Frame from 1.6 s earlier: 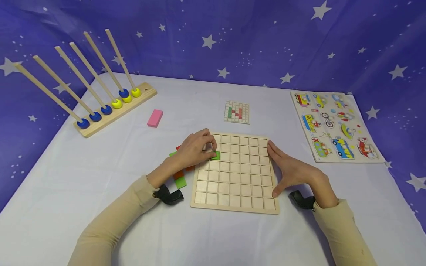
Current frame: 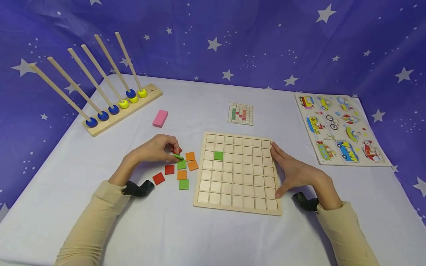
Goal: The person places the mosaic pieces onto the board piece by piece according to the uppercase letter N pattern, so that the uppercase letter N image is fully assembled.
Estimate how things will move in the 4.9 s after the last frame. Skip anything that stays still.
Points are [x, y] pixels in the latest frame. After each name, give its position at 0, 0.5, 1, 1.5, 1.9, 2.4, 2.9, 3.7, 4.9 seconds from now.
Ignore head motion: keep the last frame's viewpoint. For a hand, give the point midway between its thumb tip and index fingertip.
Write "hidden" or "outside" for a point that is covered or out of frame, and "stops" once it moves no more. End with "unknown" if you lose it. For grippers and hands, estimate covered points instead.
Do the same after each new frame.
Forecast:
green square tile: [178, 157] [199, 154] [218, 164] stops
green square tile: [182, 165] [182, 165] [182, 165] [182, 165] [182, 165] [182, 165] [182, 165] [182, 146] [217, 175]
left hand: [176, 159] [201, 156] [220, 166] [220, 165] [219, 166] [216, 162] [183, 155] [183, 151] [219, 176]

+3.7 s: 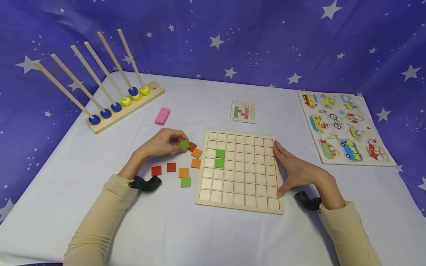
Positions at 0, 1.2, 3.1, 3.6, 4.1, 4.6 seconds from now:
green square tile: [184, 144] [219, 173] stops
green square tile: [186, 182] [186, 182] [188, 164] [187, 155] [194, 149] [215, 175]
orange square tile: [184, 172] hidden [181, 159] [176, 153] stops
left hand: [185, 149] [221, 174] [187, 167] [186, 156] [197, 153] [217, 181]

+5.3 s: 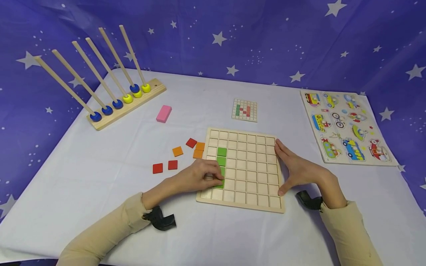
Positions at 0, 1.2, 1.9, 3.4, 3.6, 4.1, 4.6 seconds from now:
red square tile: [191, 143] [183, 138] [203, 143] [231, 163] stops
left hand: [221, 185] [183, 139] [205, 143] [230, 161] [226, 157] [188, 152] [171, 165]

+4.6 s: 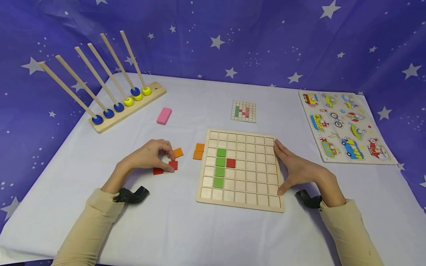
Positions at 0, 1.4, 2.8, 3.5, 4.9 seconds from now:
red square tile: [173, 166] [233, 160] [241, 175] stops
red square tile: [158, 171] [158, 171] [158, 171] [158, 171] [189, 151]
left hand: [171, 166] [233, 162] [241, 175] [192, 162] [188, 155]

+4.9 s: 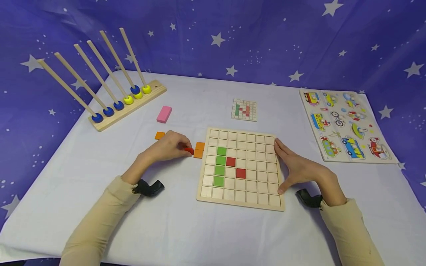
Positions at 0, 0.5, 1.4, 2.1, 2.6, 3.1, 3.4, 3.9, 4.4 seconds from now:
red square tile: [189, 150] [207, 149] [252, 185] stops
orange square tile: [160, 135] [160, 135] [160, 135] [160, 135] [161, 136] [158, 136] [161, 137] [189, 137] [228, 153]
left hand: [188, 154] [209, 151] [253, 186] [219, 153] [165, 133] [156, 138] [160, 139] [190, 139] [230, 156]

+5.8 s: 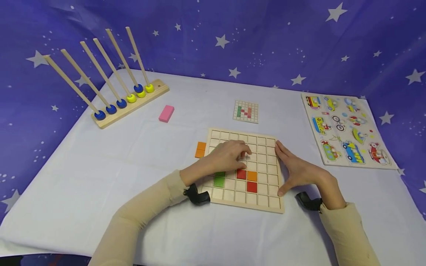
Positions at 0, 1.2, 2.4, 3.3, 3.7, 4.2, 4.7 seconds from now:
orange square tile: [201, 146] [192, 139] [255, 165] stops
left hand: [246, 161] [192, 140] [258, 166] [255, 166] [254, 165] [253, 160] [200, 148]

